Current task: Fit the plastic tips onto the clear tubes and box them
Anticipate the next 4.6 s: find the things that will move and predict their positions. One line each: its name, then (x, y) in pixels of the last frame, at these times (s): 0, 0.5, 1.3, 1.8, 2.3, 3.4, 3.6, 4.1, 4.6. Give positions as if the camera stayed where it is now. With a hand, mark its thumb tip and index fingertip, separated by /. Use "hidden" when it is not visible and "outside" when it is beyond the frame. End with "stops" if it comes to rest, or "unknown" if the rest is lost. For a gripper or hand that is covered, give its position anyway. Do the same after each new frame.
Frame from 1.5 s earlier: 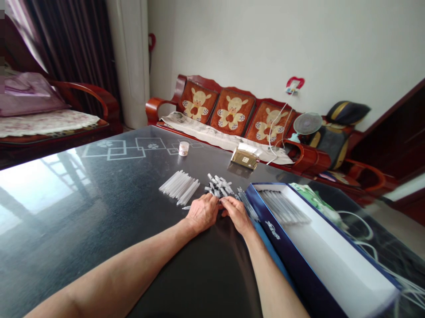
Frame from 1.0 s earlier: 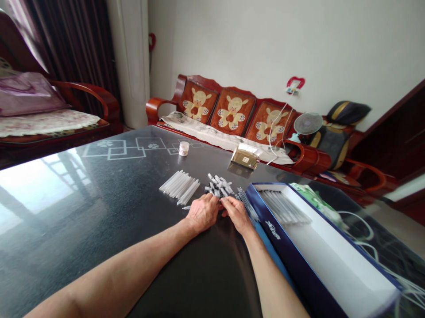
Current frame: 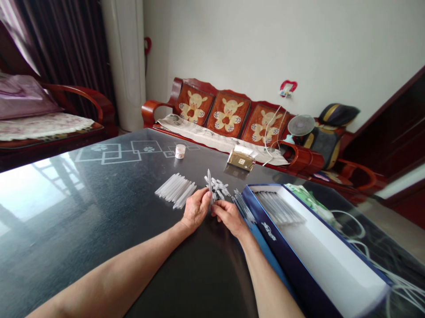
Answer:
clear pen tube: (210, 187) (204, 187) (202, 195) (209, 197) (215, 201) (213, 201) (214, 202) (215, 200) (263, 193)
translucent pen cap: hidden hidden hidden (225, 191) (225, 198) (219, 199) (219, 201) hidden hidden
left hand: (209, 192)/(211, 191) (203, 192)/(207, 187) (206, 191)/(210, 191) (213, 199)/(216, 195) (216, 205)/(218, 204) (214, 204)/(213, 209) (214, 204)/(213, 208) (213, 203)/(214, 203) (214, 200)/(214, 189)
right hand: (213, 205)/(211, 209) (216, 204)/(211, 203) (221, 193)/(219, 193) (227, 190)/(228, 186) (231, 193)/(233, 191) (224, 194)/(226, 193) (223, 194)/(225, 194) (218, 203)/(211, 195) (273, 201)/(268, 196)

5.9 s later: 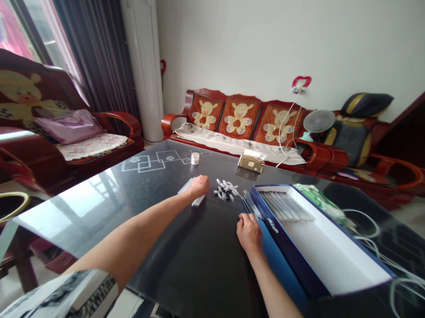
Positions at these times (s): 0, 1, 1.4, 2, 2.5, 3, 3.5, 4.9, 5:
clear pen tube: hidden hidden (222, 207) (210, 194) (206, 194) (207, 195) (206, 190) (207, 197) (207, 198)
left hand: (208, 186)/(207, 187) (208, 184)/(212, 182) (221, 206)/(220, 204) (213, 198)/(217, 191) (211, 195)/(214, 190) (211, 195)/(213, 190) (207, 192)/(207, 186) (216, 198)/(218, 192) (217, 198)/(218, 191)
right hand: (243, 220)/(238, 218) (242, 220)/(238, 218) (243, 220)/(239, 217) (227, 191)/(224, 186) (215, 189)/(214, 185) (219, 193)/(216, 191) unknown

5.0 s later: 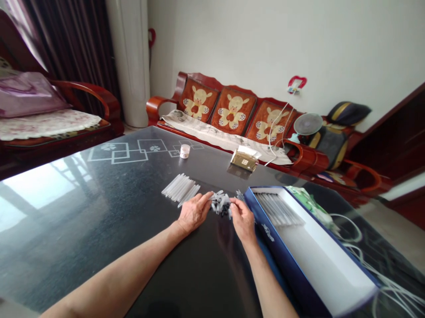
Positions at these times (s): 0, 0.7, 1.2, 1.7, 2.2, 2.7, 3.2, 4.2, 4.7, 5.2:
clear pen tube: (198, 201) (196, 201) (197, 203) (199, 208) stops
thin pen refill: hidden hidden hidden (241, 202) (238, 205) (222, 207) hidden hidden hidden hidden
left hand: (210, 202)/(212, 193) (208, 201)/(210, 194) (209, 203)/(212, 197) (214, 207)/(215, 202) (213, 208)/(214, 204) (215, 210)/(216, 207) (212, 208)/(217, 201) (214, 211)/(216, 208) stops
right hand: (233, 205)/(231, 200) (241, 214)/(241, 214) (245, 209)/(243, 211) (241, 203)/(240, 198) (244, 204)/(238, 204) (231, 206)/(226, 204) (226, 210)/(222, 208) (222, 212)/(221, 207) stops

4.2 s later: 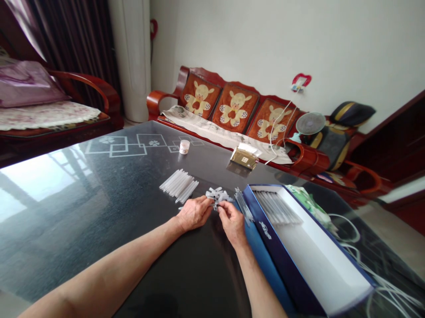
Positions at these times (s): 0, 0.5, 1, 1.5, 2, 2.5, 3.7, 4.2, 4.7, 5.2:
clear pen tube: (198, 206) (199, 204) (200, 204) (200, 204) (200, 204) (200, 205) (199, 205) (200, 204) (214, 194) (202, 197)
left hand: (212, 207)/(214, 204) (213, 208)/(215, 204) (214, 208)/(214, 206) (215, 210)/(214, 208) (215, 211)/(214, 209) (215, 211)/(214, 210) (215, 212)/(214, 210) (215, 212)/(214, 211) (215, 207)/(216, 201) (205, 189)/(207, 195)
right hand: (220, 208)/(219, 203) (219, 209)/(217, 205) (219, 209)/(217, 207) (220, 210)/(218, 207) (221, 209)/(218, 209) (221, 209)/(218, 210) (220, 209)/(217, 214) (220, 208)/(218, 217) (232, 203)/(223, 208) (216, 211)/(212, 211)

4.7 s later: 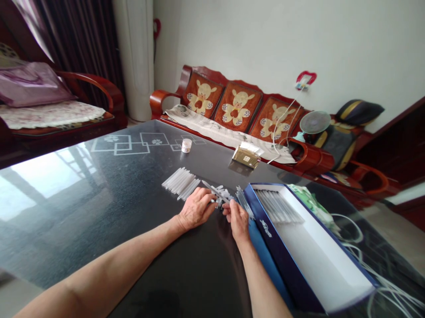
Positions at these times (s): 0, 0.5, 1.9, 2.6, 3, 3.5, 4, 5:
clear pen tube: (215, 192) (203, 194) (216, 199) (221, 200) (224, 194) (228, 180) (229, 179) (228, 190)
translucent pen cap: hidden hidden (228, 197) (229, 199) (232, 196) (234, 182) (235, 180) (233, 192)
left hand: (216, 204)/(217, 198) (206, 187)/(209, 192) (218, 201)/(223, 199) (224, 201)/(221, 207) (226, 195)/(223, 197) (227, 180)/(228, 182) (228, 179)/(228, 181) (226, 189)/(227, 189)
right hand: (233, 201)/(223, 206) (217, 208)/(213, 208) (232, 195)/(233, 192) (231, 198)/(231, 194) (235, 198)/(237, 193) (237, 179)/(237, 178) (238, 178)/(238, 175) (237, 190)/(231, 196)

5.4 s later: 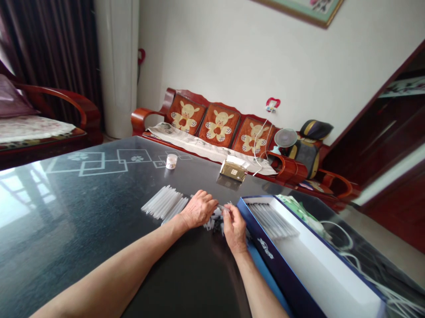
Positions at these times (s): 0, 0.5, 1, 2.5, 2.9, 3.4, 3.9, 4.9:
clear pen tube: (218, 206) (218, 208) (217, 206) (220, 207) (236, 200) hidden hidden hidden
left hand: (216, 206)/(216, 206) (217, 208)/(218, 208) (216, 207)/(215, 207) (216, 207)/(220, 202) (217, 206)/(224, 193) (192, 179)/(196, 174) (182, 198)/(185, 195) (192, 207)/(192, 201)
right hand: (225, 211)/(224, 207) (230, 207)/(223, 209) (225, 210)/(222, 207) (223, 210)/(219, 205) (255, 210)/(251, 208) (285, 221)/(284, 226) (266, 205)/(263, 204) (234, 222)/(233, 222)

